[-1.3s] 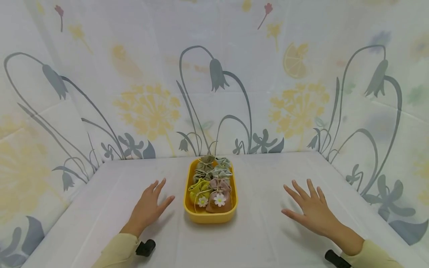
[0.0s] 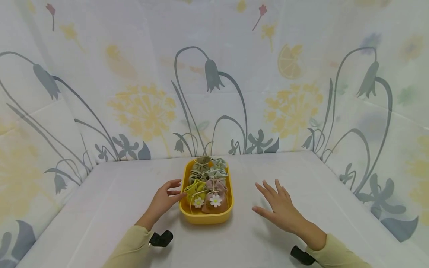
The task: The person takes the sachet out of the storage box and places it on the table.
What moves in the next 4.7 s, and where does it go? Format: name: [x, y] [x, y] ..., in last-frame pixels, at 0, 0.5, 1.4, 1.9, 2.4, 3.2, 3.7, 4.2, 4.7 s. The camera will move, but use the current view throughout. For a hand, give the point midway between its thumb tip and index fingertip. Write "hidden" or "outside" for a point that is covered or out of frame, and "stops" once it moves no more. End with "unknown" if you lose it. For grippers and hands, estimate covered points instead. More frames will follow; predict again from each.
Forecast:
pink sachet with a daisy: [215, 197] [215, 197] [215, 197] [215, 197] [215, 197] [213, 201] [215, 202] [215, 199] [226, 195]
right hand: [256, 195] [246, 193] [231, 188] [224, 188] [220, 186] [216, 190] [219, 187] [222, 182] [235, 176]

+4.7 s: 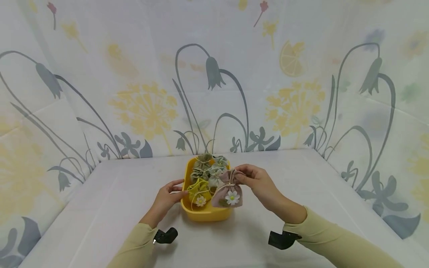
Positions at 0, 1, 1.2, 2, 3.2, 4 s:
pink sachet with a daisy: [227, 193] [258, 173] [257, 171] [249, 164] [247, 167] [247, 167]
right hand: [236, 174] [265, 156] [263, 154] [254, 150] [259, 163] [253, 176]

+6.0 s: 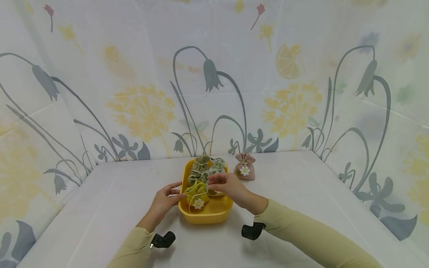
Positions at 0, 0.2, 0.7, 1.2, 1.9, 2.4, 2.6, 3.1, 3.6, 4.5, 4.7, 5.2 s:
yellow-green sachet with a daisy: [197, 197] [197, 197] [197, 197] [192, 205] [199, 205] [213, 202] [215, 202] [238, 197] [262, 182] [267, 170] stops
right hand: [210, 182] [207, 183] [201, 185] [197, 201] [206, 196] [221, 186] [226, 186] [248, 179] [271, 164] [273, 155] stops

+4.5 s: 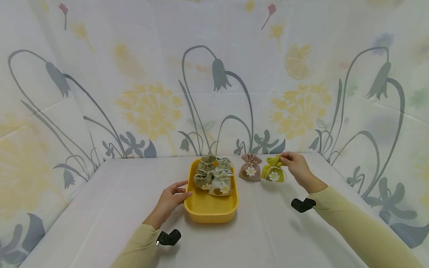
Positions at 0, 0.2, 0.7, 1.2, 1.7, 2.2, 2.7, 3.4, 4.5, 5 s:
right hand: [280, 156] [279, 154] [280, 157] [285, 163] [286, 170] [283, 175] [272, 177] [251, 175] [230, 172] [225, 174]

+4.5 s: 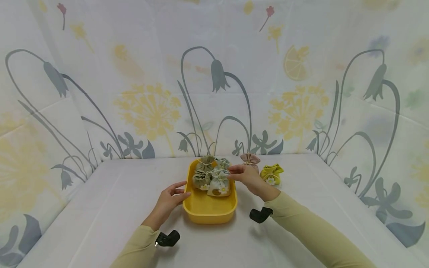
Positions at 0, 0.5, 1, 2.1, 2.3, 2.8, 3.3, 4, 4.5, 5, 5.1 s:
pale blue sachet with a daisy: [219, 184] [218, 185] [219, 185] [227, 191] [232, 192] [246, 190] [252, 184] [247, 178] [245, 179] [245, 174] [245, 174]
right hand: [229, 172] [223, 174] [224, 171] [235, 176] [240, 175] [256, 177] [263, 171] [256, 168] [261, 171] [265, 179] [264, 180]

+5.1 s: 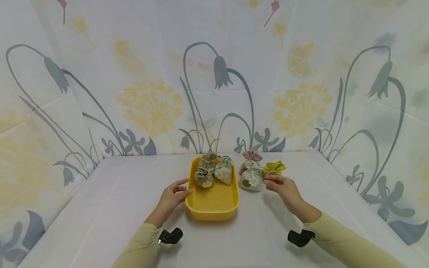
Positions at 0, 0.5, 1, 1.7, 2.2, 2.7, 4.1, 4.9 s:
olive-gray sachet with a daisy: [204, 177] [204, 177] [204, 177] [204, 177] [204, 177] [204, 177] [207, 184] [220, 194]
right hand: [266, 177] [260, 180] [247, 180] [231, 174] [221, 168] [209, 169] [208, 168] [225, 174]

